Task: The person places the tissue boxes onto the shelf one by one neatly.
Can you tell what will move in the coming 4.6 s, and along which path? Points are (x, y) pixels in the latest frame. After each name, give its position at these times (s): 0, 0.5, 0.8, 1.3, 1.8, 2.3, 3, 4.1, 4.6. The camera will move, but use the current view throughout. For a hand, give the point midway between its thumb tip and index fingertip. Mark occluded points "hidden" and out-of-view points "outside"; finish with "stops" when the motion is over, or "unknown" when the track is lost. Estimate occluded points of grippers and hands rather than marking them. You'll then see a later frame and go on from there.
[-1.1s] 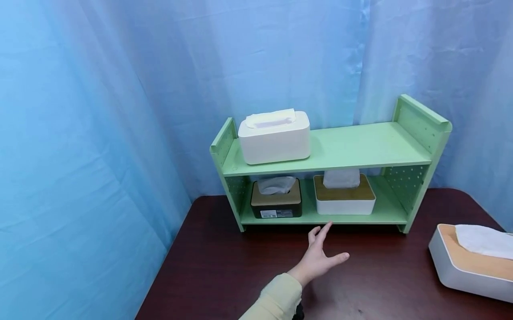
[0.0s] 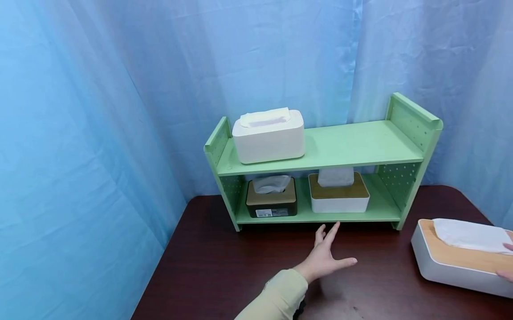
large white tissue box with light wooden lid: hidden hidden (425, 255) (395, 252) (364, 250) (348, 249) (341, 248) (346, 209) (367, 162)
left hand: (350, 239) (353, 243) (355, 245) (358, 249) (347, 250) (331, 249) (321, 248) (321, 218) (334, 175)

